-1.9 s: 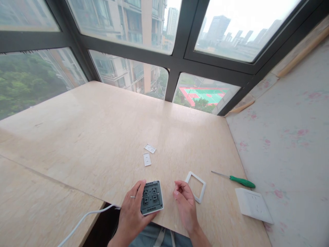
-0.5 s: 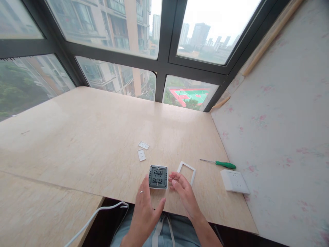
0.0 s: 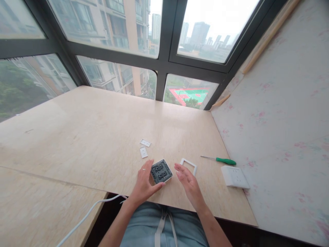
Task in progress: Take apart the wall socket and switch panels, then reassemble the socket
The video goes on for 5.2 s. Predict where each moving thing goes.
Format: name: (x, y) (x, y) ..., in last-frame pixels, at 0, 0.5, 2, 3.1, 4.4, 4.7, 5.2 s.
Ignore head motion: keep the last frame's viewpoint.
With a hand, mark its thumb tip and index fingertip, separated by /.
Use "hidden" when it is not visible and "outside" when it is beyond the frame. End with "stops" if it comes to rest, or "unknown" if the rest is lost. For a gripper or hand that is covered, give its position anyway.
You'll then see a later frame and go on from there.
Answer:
dark grey switch module: (161, 172) (161, 171) (162, 171) (164, 181) stops
white switch back box: (162, 176) (163, 174) (163, 175) (166, 184) stops
green-handled screwdriver: (220, 160) (215, 158) (198, 155) (195, 176) (188, 174) (186, 174) (185, 171)
left hand: (162, 181)/(153, 161) (162, 179)/(154, 163) (163, 179)/(155, 163) (168, 197)/(161, 168) stops
right hand: (177, 173)/(175, 165) (212, 154)/(212, 156) (200, 160)/(204, 146) (198, 165)/(199, 177) (186, 166)/(191, 178) (182, 167)/(187, 178) (181, 158)/(183, 164)

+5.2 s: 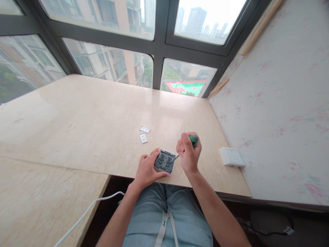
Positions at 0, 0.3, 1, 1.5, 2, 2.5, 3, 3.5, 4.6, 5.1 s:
green-handled screwdriver: (185, 149) (175, 149) (179, 146) (181, 150) (180, 150) (183, 155) (180, 153) (181, 153) (180, 157) (180, 152)
right hand: (182, 134)/(184, 141) (167, 150)/(166, 149) (172, 141)/(182, 141) (180, 151)/(174, 138) (180, 143)/(180, 140) (176, 151)/(182, 140) (183, 154)/(175, 138) (185, 155)/(174, 140) (178, 161)/(175, 141) (181, 155)/(177, 140)

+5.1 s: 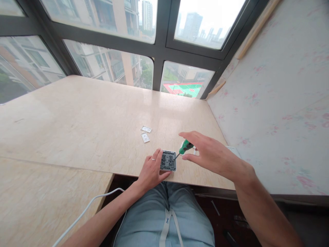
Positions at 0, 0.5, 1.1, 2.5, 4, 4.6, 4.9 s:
green-handled screwdriver: (184, 149) (184, 148) (186, 149) (186, 152) (184, 129) (182, 135) (192, 142)
right hand: (185, 151)/(181, 138) (185, 150)/(183, 137) (184, 146)/(188, 136) (186, 154)/(181, 140) (188, 133)/(194, 129) (186, 136)/(192, 134) (198, 133)/(199, 129)

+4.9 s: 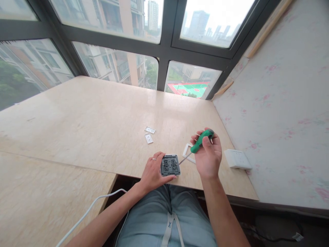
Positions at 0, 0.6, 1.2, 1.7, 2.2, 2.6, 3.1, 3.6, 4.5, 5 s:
green-handled screwdriver: (197, 145) (180, 152) (174, 154) (171, 153) (178, 154) (177, 158) (176, 154) (173, 151) (173, 152) (176, 154)
right hand: (204, 137)/(205, 132) (179, 146)/(180, 142) (174, 147)/(172, 147) (173, 151)/(167, 134) (176, 139)/(185, 145) (182, 160)/(173, 149) (177, 146)/(179, 143) (165, 154)/(173, 149) (179, 152)/(171, 145) (174, 145)/(182, 147)

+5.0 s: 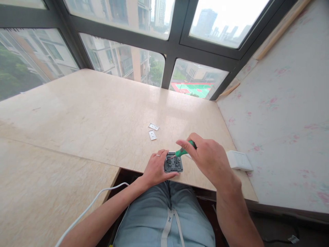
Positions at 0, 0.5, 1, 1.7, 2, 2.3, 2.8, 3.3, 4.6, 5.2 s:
green-handled screwdriver: (181, 151) (181, 150) (182, 150) (184, 150) (183, 151) (185, 151) (185, 151) (191, 129) (175, 139) (175, 139)
right hand: (180, 142)/(187, 144) (179, 141)/(187, 142) (178, 145)/(185, 137) (185, 139)/(192, 143) (181, 152)/(181, 135) (187, 143)/(187, 141) (186, 145)/(189, 146) (199, 134)/(202, 130) (182, 160)/(177, 152) (179, 160)/(177, 160)

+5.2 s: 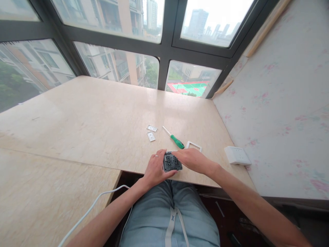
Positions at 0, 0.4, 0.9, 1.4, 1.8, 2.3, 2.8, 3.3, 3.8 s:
dark grey switch module: (172, 161) (173, 162) (172, 161) (170, 159) (161, 150) (150, 143) (144, 140) (138, 139) (131, 139)
left hand: (175, 170)/(167, 150) (175, 172)/(169, 152) (175, 172)/(168, 150) (174, 168)/(165, 149) (165, 156)/(158, 143) (143, 140)/(157, 141) (140, 141)/(148, 136) (128, 139)/(137, 136) (125, 138)/(129, 136)
right hand: (178, 159)/(176, 159) (177, 160)/(175, 158) (176, 158)/(175, 157) (174, 153)/(170, 152) (174, 145)/(172, 138) (154, 154)/(160, 137) (140, 148)/(145, 138) (138, 148)/(140, 128) (131, 146)/(127, 132)

